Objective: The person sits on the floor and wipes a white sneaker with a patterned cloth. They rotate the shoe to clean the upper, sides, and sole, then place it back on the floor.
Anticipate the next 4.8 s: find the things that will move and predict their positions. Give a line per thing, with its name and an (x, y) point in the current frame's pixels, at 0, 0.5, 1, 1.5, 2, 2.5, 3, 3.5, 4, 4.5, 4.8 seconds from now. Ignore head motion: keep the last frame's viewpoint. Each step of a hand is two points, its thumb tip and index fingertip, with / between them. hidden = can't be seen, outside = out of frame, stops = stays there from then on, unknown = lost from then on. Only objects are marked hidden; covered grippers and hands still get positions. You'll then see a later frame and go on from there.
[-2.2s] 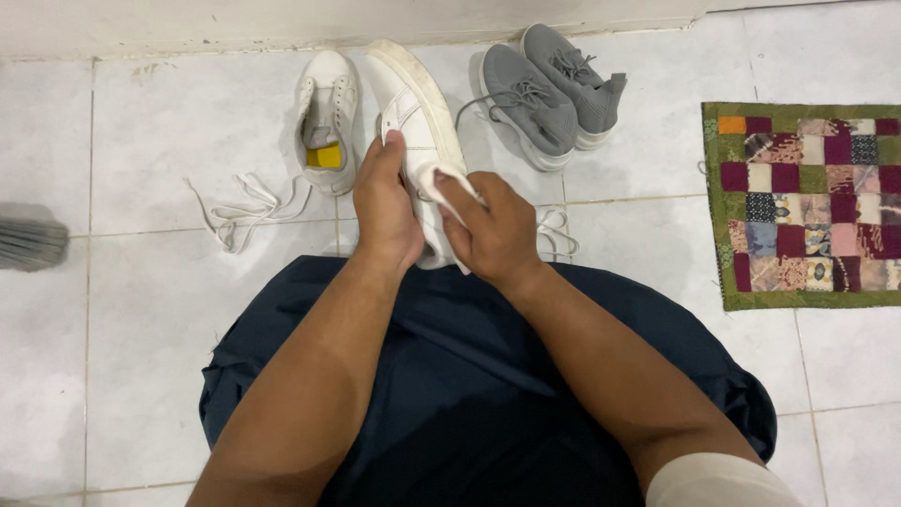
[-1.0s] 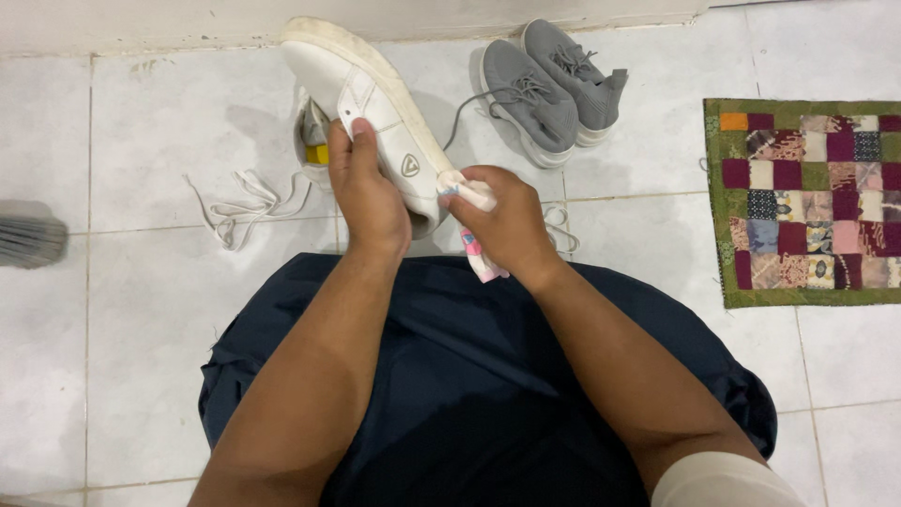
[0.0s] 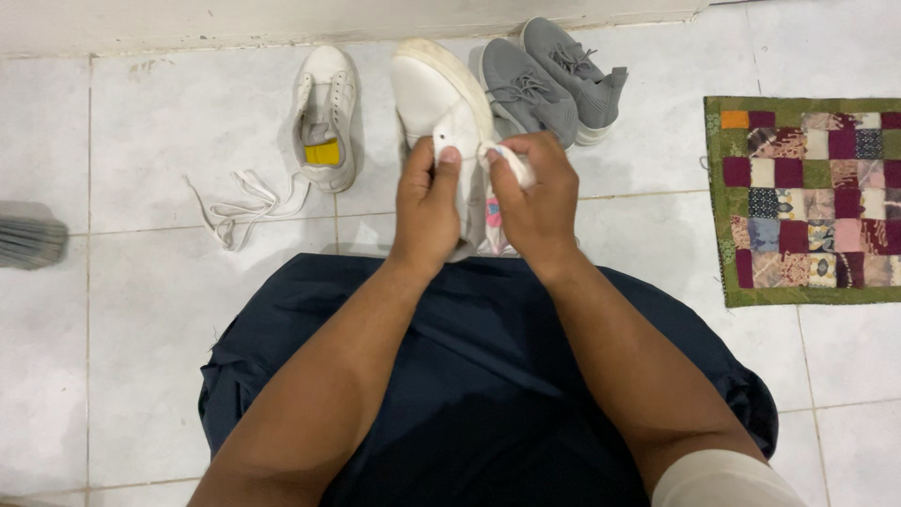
white sneaker: (445, 134) (467, 157) (368, 128) (425, 161) (410, 148) (380, 142) (419, 164) (379, 145) (380, 146) (379, 142) (401, 146)
white and pink patterned cloth: (501, 186) (495, 161) (456, 211) (519, 157) (448, 208) (487, 194) (486, 164) (481, 239) (507, 226) (508, 214) (475, 176)
left hand: (454, 147)/(467, 149) (474, 167)/(490, 161) (343, 112)/(357, 97) (405, 114)/(425, 123) (392, 110)/(410, 118) (293, 88)/(359, 66) (354, 101)/(425, 96) (296, 87)/(356, 62) (309, 88)/(372, 69) (322, 95)/(361, 70) (402, 119)/(412, 118)
right hand: (496, 156)/(504, 149) (495, 161)/(500, 130) (458, 214)/(434, 175) (523, 151)/(536, 104) (456, 223)/(444, 195) (490, 200)/(486, 172) (473, 189)/(471, 157) (490, 243)/(474, 222) (519, 214)/(500, 197) (510, 208)/(500, 186) (498, 197)/(495, 160)

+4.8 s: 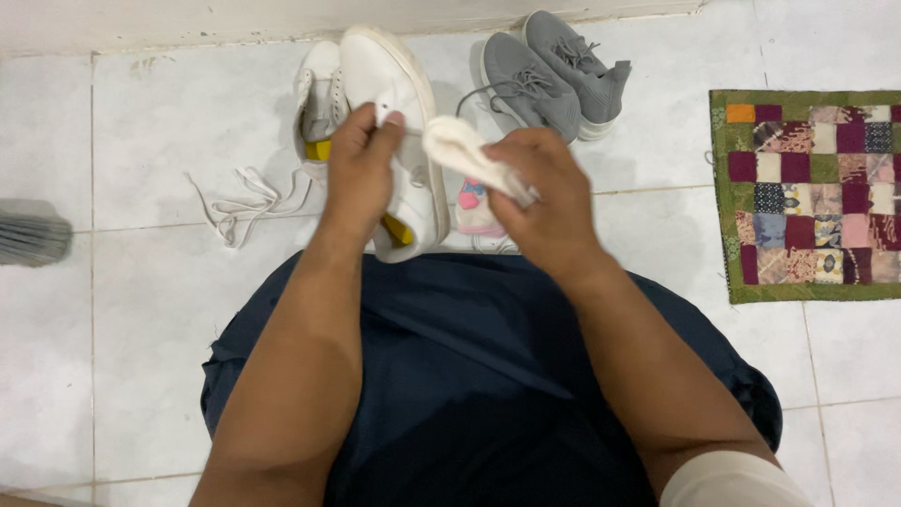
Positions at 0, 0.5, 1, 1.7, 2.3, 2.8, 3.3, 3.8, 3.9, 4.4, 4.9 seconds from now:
white sneaker: (398, 141) (396, 153) (447, 216) (458, 225) (448, 184) (437, 130) (475, 174) (469, 170) (456, 160) (458, 150) (456, 161)
white and pink patterned cloth: (472, 169) (482, 236) (500, 147) (494, 192) (626, 98) (473, 164) (495, 146) (483, 125) (472, 136) (486, 131) (485, 127)
left hand: (400, 114)/(410, 113) (406, 151)/(395, 162) (465, 218)/(467, 220) (459, 213)/(438, 212) (420, 167)/(423, 173) (439, 144)/(436, 157) (470, 181)/(468, 186) (479, 199)/(475, 191) (462, 184)/(461, 174) (475, 201)/(478, 190) (466, 177)/(457, 173)
right hand: (495, 190)/(491, 152) (493, 227)/(482, 212) (514, 162)/(514, 135) (503, 190)/(499, 173) (642, 112)/(646, 91) (469, 186)/(464, 155) (495, 168)/(490, 133) (494, 168)/(470, 131) (484, 181)/(459, 141) (488, 168)/(469, 133) (490, 165)/(469, 131)

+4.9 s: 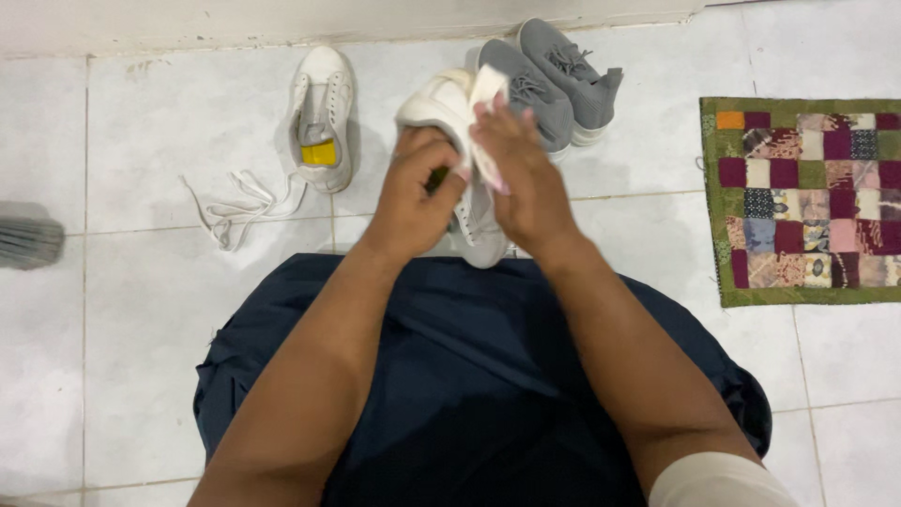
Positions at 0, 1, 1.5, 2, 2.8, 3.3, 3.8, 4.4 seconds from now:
white sneaker: (459, 158) (467, 179) (385, 130) (444, 154) (426, 158) (399, 148) (447, 188) (401, 147)
white and pink patterned cloth: (489, 124) (479, 150) (436, 176) (502, 136) (446, 183) (486, 237) (478, 136) (471, 249)
left hand: (468, 174)/(459, 171) (464, 154)/(459, 175) (372, 109)/(375, 132) (437, 129)/(436, 145) (418, 128)/(418, 151) (386, 114)/(381, 137) (449, 147)/(440, 162) (384, 113)/(384, 137)
right hand: (493, 162)/(472, 127) (464, 173)/(474, 102) (452, 214)/(430, 162) (516, 134)/(515, 96) (450, 223)/(445, 165) (502, 236)/(472, 214) (484, 181)/(485, 123) (497, 248)/(468, 237)

